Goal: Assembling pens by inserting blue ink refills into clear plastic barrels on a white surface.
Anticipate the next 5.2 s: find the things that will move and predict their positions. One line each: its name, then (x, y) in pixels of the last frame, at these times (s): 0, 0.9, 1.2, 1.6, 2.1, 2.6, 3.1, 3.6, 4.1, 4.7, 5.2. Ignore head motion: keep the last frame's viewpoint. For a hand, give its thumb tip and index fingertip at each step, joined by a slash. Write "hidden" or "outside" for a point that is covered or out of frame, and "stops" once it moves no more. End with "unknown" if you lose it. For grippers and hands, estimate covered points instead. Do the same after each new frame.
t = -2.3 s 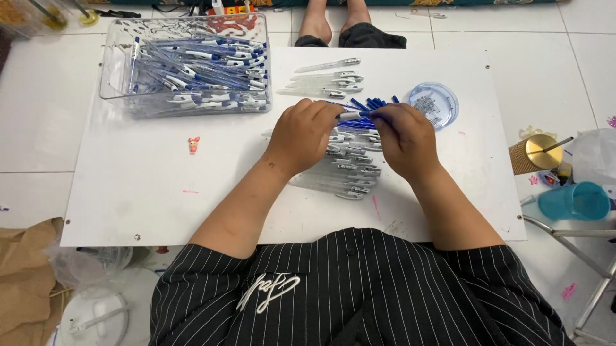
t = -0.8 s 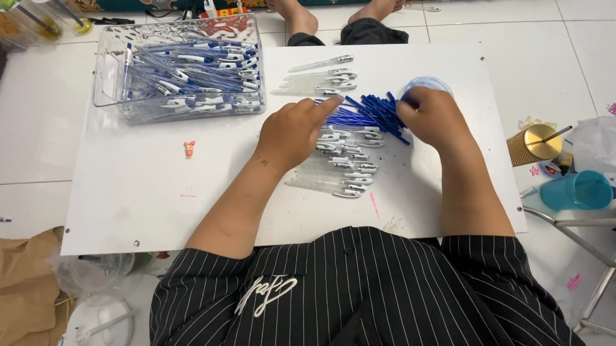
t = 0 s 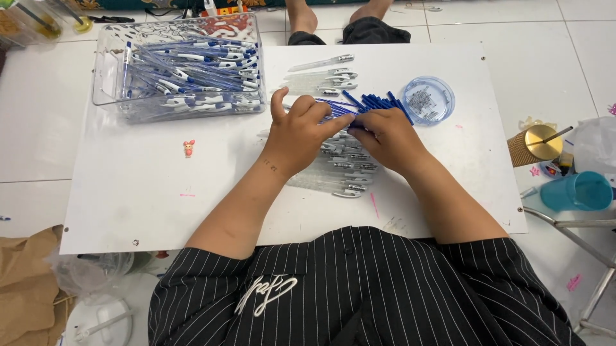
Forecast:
clear plastic bin of pens: (179, 66) (179, 66) (179, 66) (179, 66) (179, 66) (179, 66) (179, 66) (179, 66) (179, 66) (175, 86) (180, 85)
clear pen with white clip: (329, 118) (323, 111) (311, 101) (302, 96) (308, 104) (327, 127) (337, 132) hidden hidden hidden hidden
clear pen with white clip: hidden hidden hidden hidden hidden hidden hidden hidden (213, 68) (220, 59) (334, 123)
left hand: (328, 120)/(346, 117) (319, 111)/(343, 108) (304, 106)/(330, 100) (296, 99)/(319, 93) (305, 107)/(312, 104) (323, 124)/(329, 121) (335, 138)/(341, 129) (268, 71)/(267, 69) (213, 77)/(218, 70) (221, 61)/(219, 56) (325, 128)/(339, 110)
right hand: (354, 131)/(351, 123) (365, 116)/(358, 113) (378, 108)/(371, 104) (390, 112)/(381, 105) (381, 114)/(373, 109) (354, 131)/(348, 118) (412, 86)/(412, 78) (433, 82)/(433, 77) (400, 96)/(400, 92) (402, 84)/(402, 84) (364, 123)/(359, 114)

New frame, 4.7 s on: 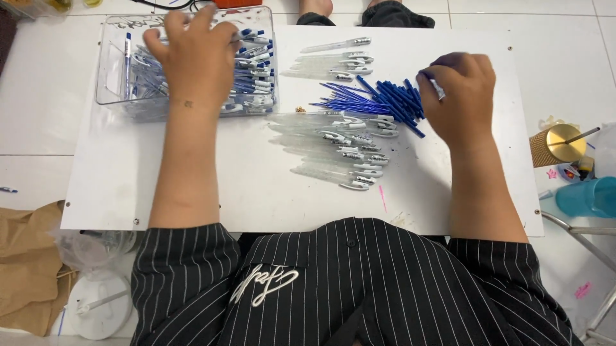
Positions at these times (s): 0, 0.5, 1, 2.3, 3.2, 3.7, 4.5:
clear pen with white clip: (235, 37) (349, 112) (355, 116) (356, 119) (338, 109) (345, 118) (353, 132)
left hand: (235, 40)/(234, 35) (340, 116)/(356, 98) (354, 123)/(361, 106) (347, 124)/(359, 114) (337, 113)/(343, 101) (342, 117)/(352, 123) (355, 142)/(361, 130)
right hand: (424, 74)/(424, 75) (381, 114)/(377, 104) (367, 116)/(362, 116) (374, 129)/(369, 113) (386, 112)/(387, 91) (364, 131)/(361, 121) (429, 85)/(432, 80)

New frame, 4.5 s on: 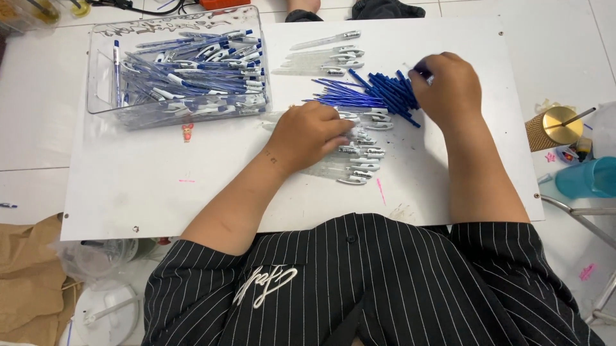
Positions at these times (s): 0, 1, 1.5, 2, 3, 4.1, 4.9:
clear pen with white clip: hidden (222, 65) (191, 55) (313, 128) (340, 104) (331, 100) (323, 101)
blue pen plunger: hidden hidden hidden hidden (363, 102) (388, 83) (379, 121)
left hand: (346, 138)/(350, 125) (242, 57)/(227, 98) (195, 27)/(191, 46) (299, 81)/(302, 82) (334, 107)/(340, 94) (311, 113)/(342, 92) (310, 104)/(337, 91)
right hand: (417, 76)/(419, 71) (422, 73)/(430, 83) (436, 53)/(438, 55) (341, 124)/(340, 114) (363, 105)/(352, 93) (412, 80)/(400, 85) (389, 89)/(383, 82)

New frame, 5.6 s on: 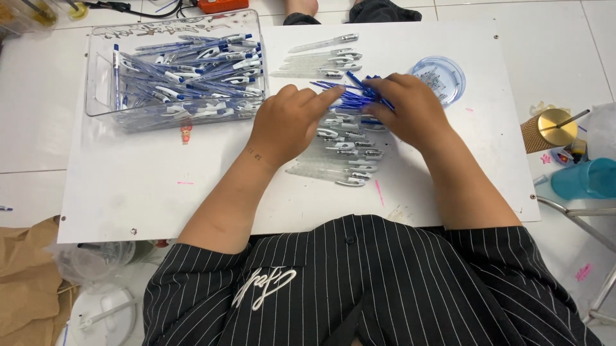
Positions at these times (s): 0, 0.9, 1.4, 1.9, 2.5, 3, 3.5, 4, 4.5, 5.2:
clear pen with white clip: (332, 103) (339, 124) hidden hidden hidden hidden hidden hidden hidden hidden
clear pen with white clip: hidden hidden hidden (236, 77) (269, 103) (339, 130) (355, 124) (341, 105) (333, 101) (328, 101)
left hand: (317, 103)/(339, 89) (333, 132)/(341, 120) (261, 67)/(237, 76) (264, 66)/(241, 105) (291, 95)/(271, 79) (387, 225)/(389, 187) (348, 119)/(357, 116) (334, 109)/(338, 102) (312, 111)/(347, 85) (323, 108)/(338, 90)
right hand: (371, 108)/(367, 82) (422, 74)/(424, 70) (431, 69)/(442, 77) (425, 71)/(436, 84) (389, 82)/(392, 78) (342, 139)/(328, 123) (350, 120)/(346, 103) (373, 100)/(366, 97) (415, 73)/(405, 82) (365, 110)/(365, 86)

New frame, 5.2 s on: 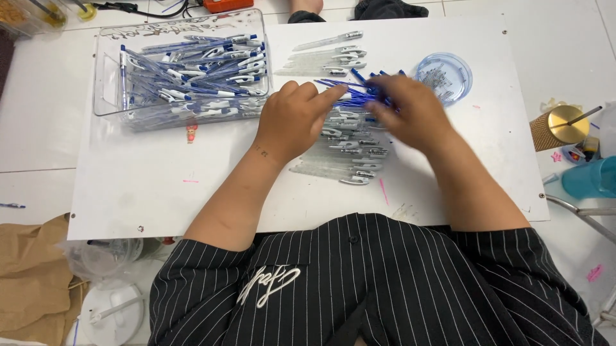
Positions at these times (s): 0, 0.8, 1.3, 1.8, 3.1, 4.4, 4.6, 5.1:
clear pen with white clip: (332, 98) (313, 78) (313, 81) (342, 106) hidden hidden hidden hidden
clear pen with white clip: hidden hidden hidden hidden (250, 73) (347, 113) stops
blue ink refill: (360, 94) (383, 70) hidden hidden hidden hidden hidden hidden
left hand: (327, 105)/(342, 87) (301, 89)/(317, 70) (306, 90)/(317, 71) (340, 111)/(349, 95) (274, 63)/(245, 101) (346, 115)/(352, 104) (343, 116)/(352, 100) (341, 121)/(354, 103)
right hand: (369, 107)/(370, 83) (414, 63)/(409, 62) (402, 72)/(396, 70) (353, 115)/(351, 111) (430, 64)/(441, 72) (363, 114)/(361, 114) (365, 112)/(361, 119) (367, 115)/(366, 132)

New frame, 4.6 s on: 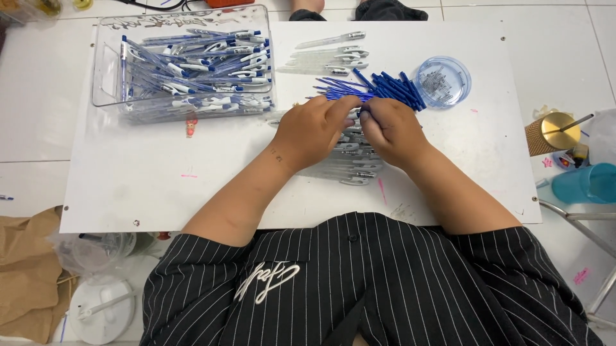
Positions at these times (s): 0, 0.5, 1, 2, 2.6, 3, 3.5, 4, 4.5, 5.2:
clear pen with white clip: (350, 114) (351, 116) (345, 105) (333, 108) (329, 101) (324, 95) (313, 84) (338, 109) (336, 106) hidden
blue ink refill: hidden hidden hidden hidden hidden (361, 95) (373, 78) hidden hidden hidden
left hand: (345, 116)/(355, 100) (343, 121)/(357, 103) (335, 105)/(359, 92) (339, 102)/(347, 108) (341, 106)/(352, 107) (328, 95)/(351, 92) (311, 86)/(335, 82) (342, 101)/(350, 109) (338, 103)/(345, 105) (337, 101)/(324, 104)
right hand: (367, 112)/(362, 119) (369, 115)/(367, 132) (397, 84)/(393, 108) (357, 126)/(356, 116) (351, 116)/(355, 113) (375, 100)/(371, 91) (407, 85)/(403, 80) (351, 120)/(351, 109) (353, 114)/(353, 111) (442, 75)/(446, 74)

